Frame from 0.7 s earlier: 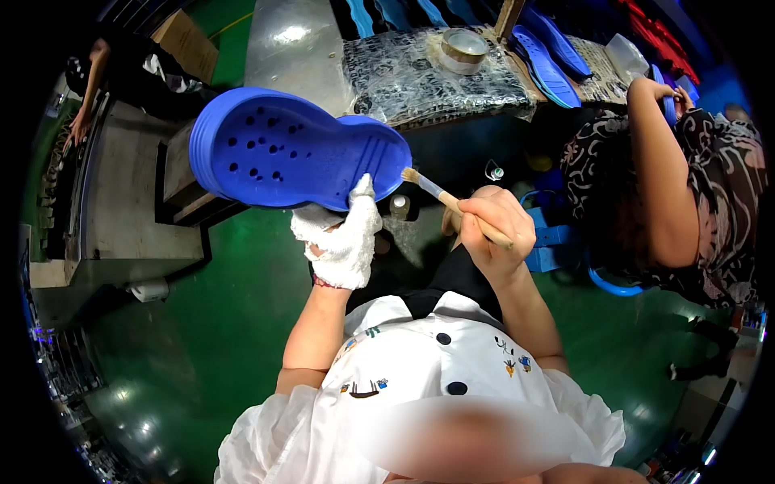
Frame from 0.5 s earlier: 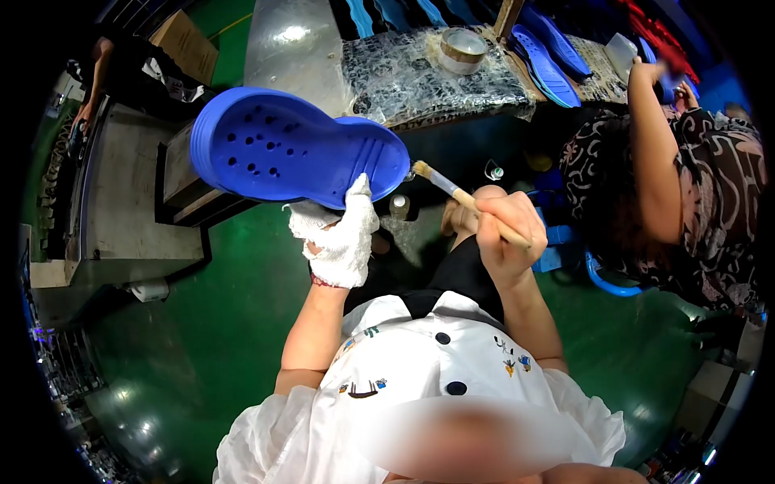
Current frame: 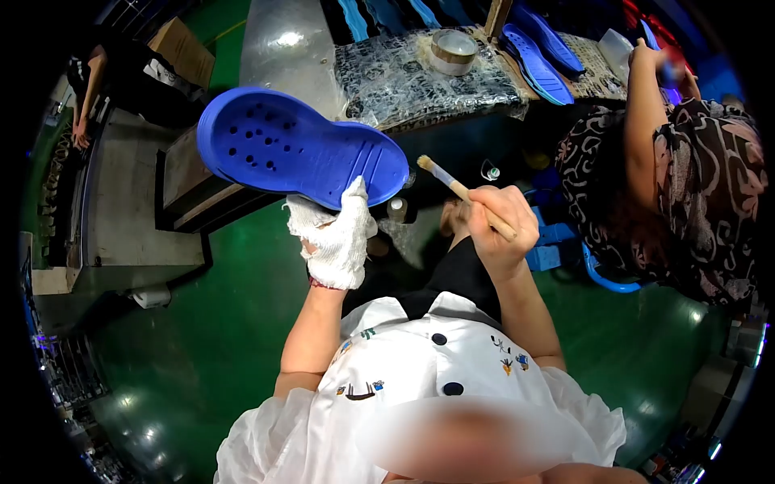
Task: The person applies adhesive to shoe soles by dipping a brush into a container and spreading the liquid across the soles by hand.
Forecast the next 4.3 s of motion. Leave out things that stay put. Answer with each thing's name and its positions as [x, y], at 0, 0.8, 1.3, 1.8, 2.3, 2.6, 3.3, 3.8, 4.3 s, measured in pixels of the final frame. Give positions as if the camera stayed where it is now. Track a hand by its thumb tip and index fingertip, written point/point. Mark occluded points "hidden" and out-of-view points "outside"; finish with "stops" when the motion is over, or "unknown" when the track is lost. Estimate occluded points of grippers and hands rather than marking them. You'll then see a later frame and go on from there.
blue perforated shoe sole: [303, 150] [327, 143] [541, 109] [544, 59] stops
wooden-handled glue brush: [466, 196] [479, 193] [476, 199] [488, 197] [513, 73] [466, 34] [454, 43] stops
left hand: [359, 176]/[329, 170] [388, 175]/[363, 168] [555, 130]/[548, 134] [509, 131]/[501, 141] [396, 225]/[393, 238] [388, 224]/[386, 238] [387, 226]/[387, 238] [398, 221]/[395, 238] [409, 224]/[406, 236]
right hand: [469, 202]/[474, 197] [491, 196]/[494, 192] [485, 200]/[484, 202] [493, 195]/[490, 195] [528, 96]/[529, 87] [476, 56]/[475, 37] [493, 76]/[499, 45] unknown

